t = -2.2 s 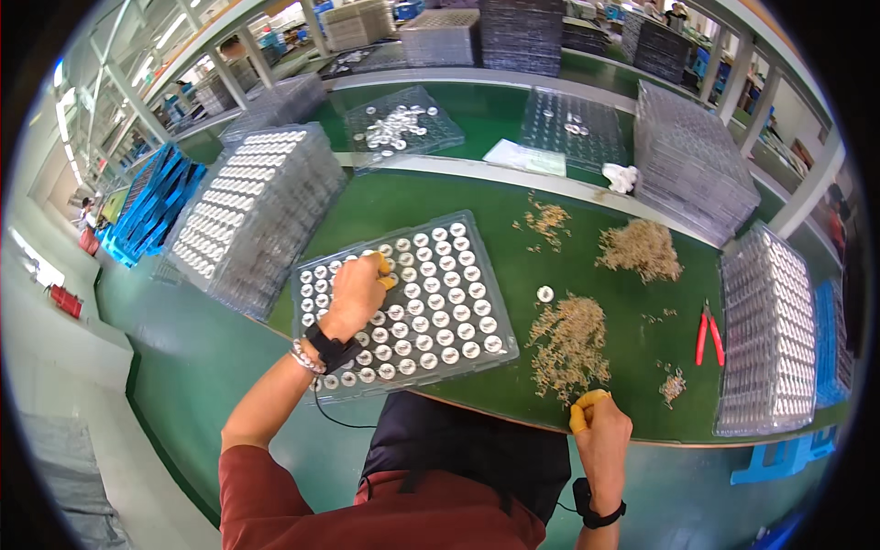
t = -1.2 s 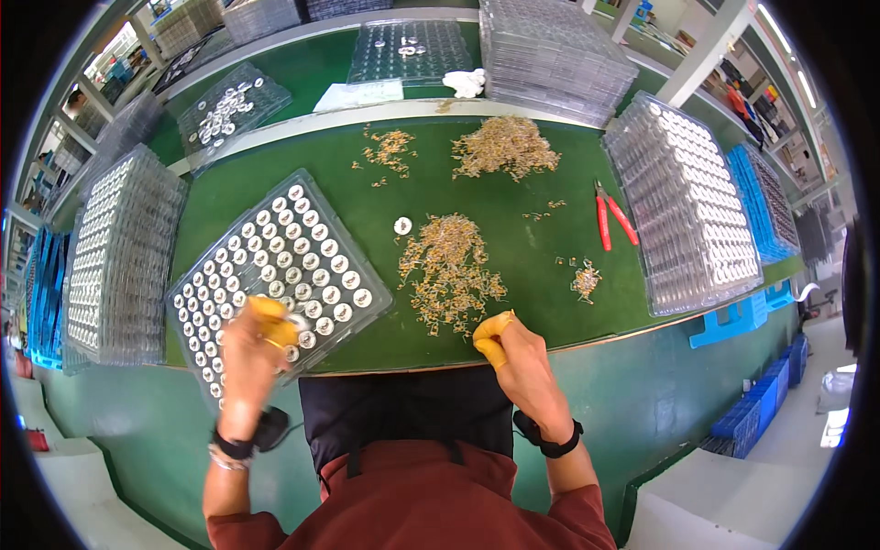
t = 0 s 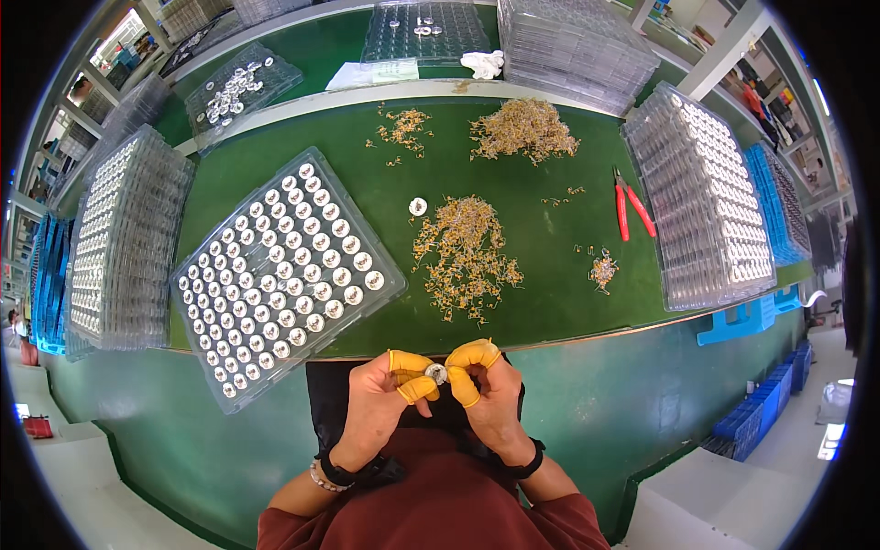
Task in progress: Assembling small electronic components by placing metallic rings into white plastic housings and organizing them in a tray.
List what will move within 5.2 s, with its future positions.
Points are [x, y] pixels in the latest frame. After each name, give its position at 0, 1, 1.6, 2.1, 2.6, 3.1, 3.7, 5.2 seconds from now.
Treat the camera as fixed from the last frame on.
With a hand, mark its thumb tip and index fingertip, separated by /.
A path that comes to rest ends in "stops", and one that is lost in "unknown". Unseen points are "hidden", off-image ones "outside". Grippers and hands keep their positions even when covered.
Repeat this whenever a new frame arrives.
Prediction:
white round plastic housing: [436, 374] [416, 364] [431, 363] [438, 367] [443, 371] [448, 374] [444, 376] [257, 254]
left hand: [430, 378]/[432, 367] [411, 369]/[416, 350] [423, 366]/[436, 346] [431, 369]/[439, 353] [438, 374]/[443, 357] [443, 377]/[446, 367] [441, 382]/[445, 373] [260, 260]/[255, 256]
right hand: [445, 370]/[454, 362] [467, 359]/[478, 347] [522, 325]/[527, 312] [522, 318]/[525, 307] [512, 317]/[521, 311] [462, 371]/[466, 359] [457, 378]/[459, 371] [530, 331]/[533, 322]

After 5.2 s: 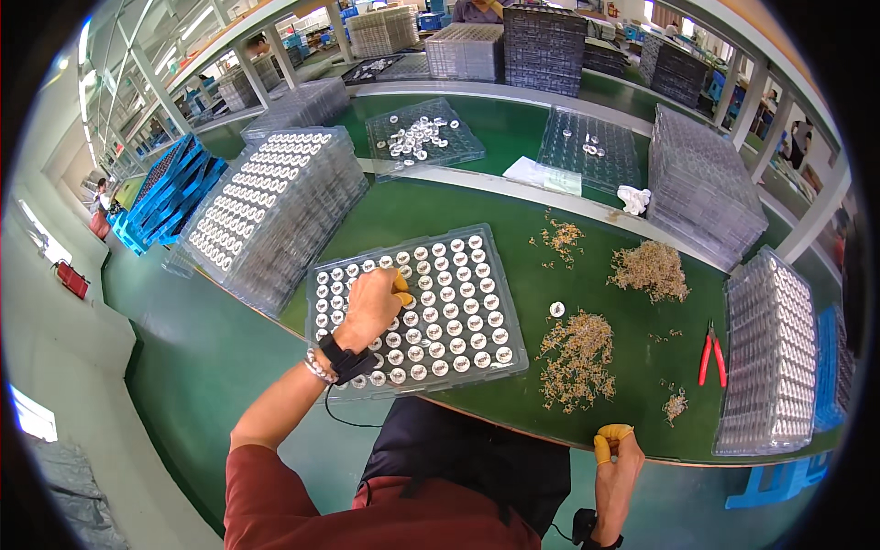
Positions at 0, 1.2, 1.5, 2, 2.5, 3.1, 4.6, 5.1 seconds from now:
white round plastic housing: [407, 290] [430, 283] stops
white round plastic housing: [404, 272] [496, 436] [500, 443] [499, 442] [498, 442] [482, 428] [499, 447] [511, 463]
left hand: [403, 295]/[400, 290] [503, 441]/[505, 425] [506, 445]/[509, 432] [505, 443]/[508, 431] [498, 445]/[503, 433] [490, 428]/[502, 417] [507, 441]/[517, 431] [515, 460]/[520, 452]
right hand: [601, 440]/[607, 433] [518, 440]/[525, 434] [520, 440]/[529, 436] [516, 440]/[530, 436] [512, 444]/[523, 437] [569, 425]/[579, 417] [586, 419]/[597, 418] [534, 457]/[541, 450]

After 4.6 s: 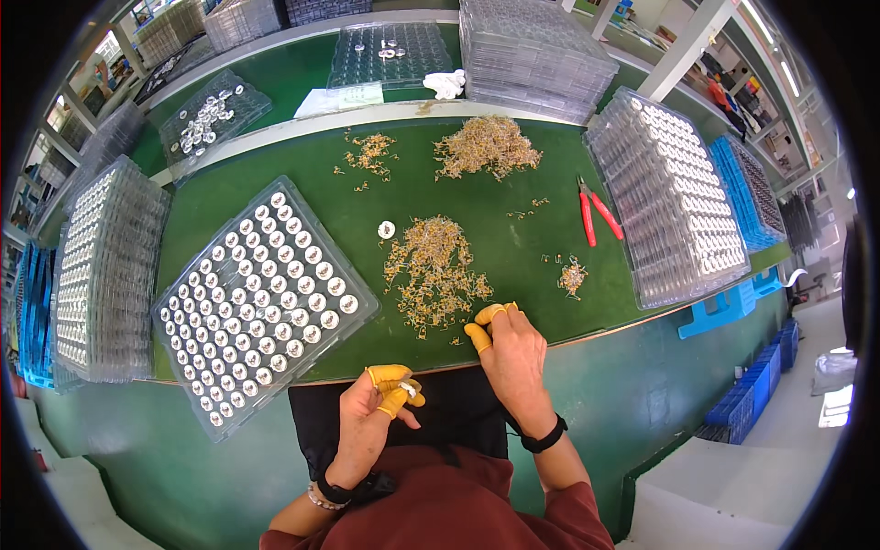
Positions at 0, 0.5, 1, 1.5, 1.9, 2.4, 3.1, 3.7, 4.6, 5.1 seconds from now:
white round plastic housing: [408, 389] [425, 400] [422, 401] [417, 398] [419, 401] [373, 398] [224, 268] stops
white round plastic housing: [231, 239] [231, 239] [231, 239] [231, 239] [231, 239] [231, 239] [231, 239] [224, 250] [304, 345] [399, 382]
left hand: [402, 388]/[408, 373] [419, 404]/[421, 393] [419, 405]/[420, 396] [412, 403]/[415, 393] [416, 408]/[415, 397] [367, 396]/[370, 387] [227, 276]/[224, 270] [229, 251]/[223, 241] [305, 346]/[299, 325] [396, 384]/[398, 368]
right hand: [477, 327]/[488, 322] [438, 392]/[441, 383] [431, 399]/[435, 387] [430, 397]/[432, 390] [424, 402]/[431, 391] [451, 359]/[456, 347] [469, 340]/[477, 338] [489, 334]/[493, 332] [487, 335]/[490, 326] [470, 335]/[471, 326]

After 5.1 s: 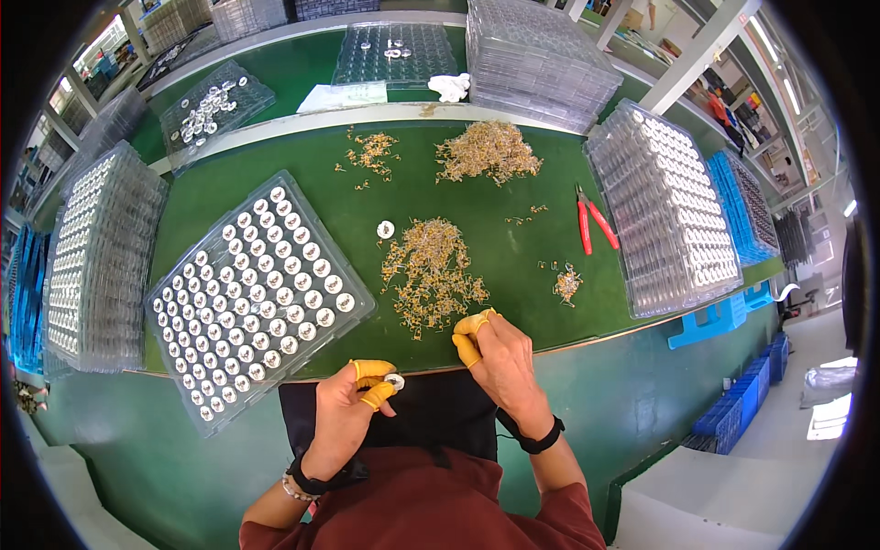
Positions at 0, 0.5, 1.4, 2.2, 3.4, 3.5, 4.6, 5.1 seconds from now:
white round plastic housing: [393, 382] [401, 385] [404, 389] [405, 393] [389, 381] [390, 382] [442, 398] [406, 402]
left hand: [389, 384]/[391, 369] [399, 391]/[399, 378] [402, 394]/[403, 379] [406, 399]/[407, 390] [384, 384]/[395, 369] [383, 383]/[395, 368] [381, 385]/[378, 368] [403, 411]/[404, 397]
right hand: [464, 338]/[466, 329] [464, 342]/[467, 331] [462, 342]/[471, 335] [420, 391]/[425, 381] [447, 354]/[449, 344] [448, 346]/[451, 337] [409, 391]/[414, 383] [421, 405]/[423, 392]

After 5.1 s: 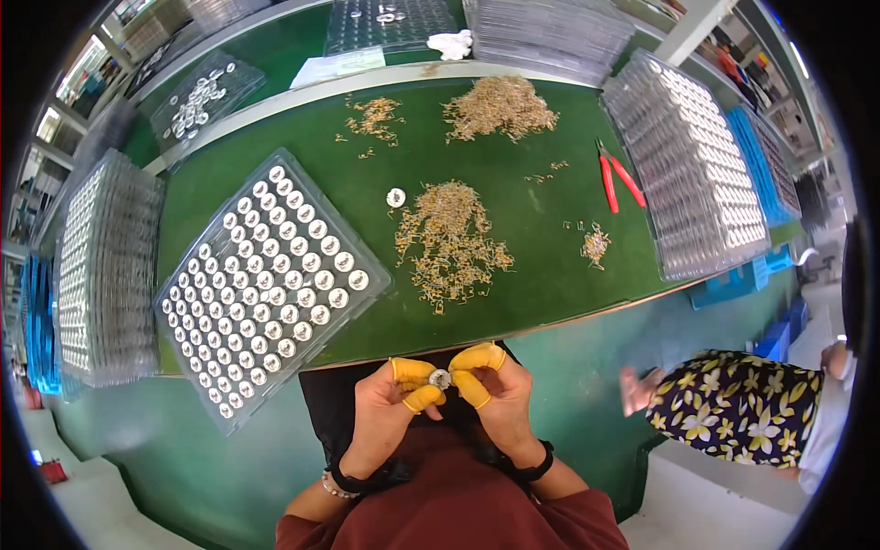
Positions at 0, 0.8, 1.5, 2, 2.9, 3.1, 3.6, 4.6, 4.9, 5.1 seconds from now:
white round plastic housing: [440, 379] [437, 372] [435, 369] [265, 318] hidden hidden hidden hidden hidden hidden
white round plastic housing: [205, 250] [205, 250] [205, 250] [205, 250] [216, 237] [205, 257] [194, 269] [424, 360] [429, 360] [431, 363]
left hand: [435, 386]/[434, 371] [434, 380]/[435, 367] [433, 377]/[429, 365] [258, 327]/[256, 318] [212, 238]/[204, 236] [208, 259]/[197, 259] [187, 278]/[181, 267] [419, 363]/[420, 346] [424, 364]/[424, 343] [427, 367]/[427, 348]
right hand: [453, 378]/[455, 363] [448, 372]/[450, 364] [439, 375]/[444, 355] [481, 320]/[481, 310] [504, 304]/[507, 292] [482, 307]/[487, 295] [498, 278]/[498, 264] [522, 297]/[525, 280] [500, 300]/[506, 285] [487, 308]/[493, 294]

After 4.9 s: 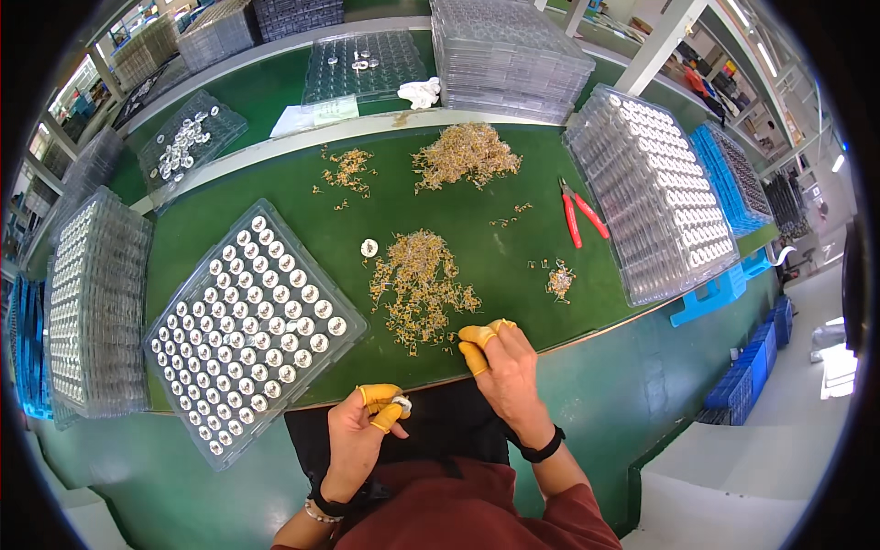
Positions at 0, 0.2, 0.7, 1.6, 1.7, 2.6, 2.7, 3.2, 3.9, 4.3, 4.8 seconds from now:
white round plastic housing: [401, 404] [403, 407] [416, 403] [416, 408] [416, 407] [419, 381] [404, 382] [397, 388] [405, 392] [408, 391] [414, 391]
left hand: [398, 408]/[397, 389] [400, 410]/[400, 393] [412, 409]/[412, 397] [413, 411]/[413, 403] [413, 411]/[413, 403] [410, 387]/[414, 369] [394, 382]/[398, 368] [384, 387]/[395, 374] [399, 392]/[408, 375] [403, 390]/[412, 373] [407, 392]/[413, 377]
right hand: [466, 347]/[470, 334] [454, 355]/[458, 342] [449, 374]/[452, 367] [428, 408]/[432, 395] [429, 405]/[433, 394] [453, 357]/[460, 342] [444, 344]/[451, 333] [445, 354]/[452, 347] [481, 347]/[484, 337] [483, 339]/[487, 331] [472, 341]/[474, 328]

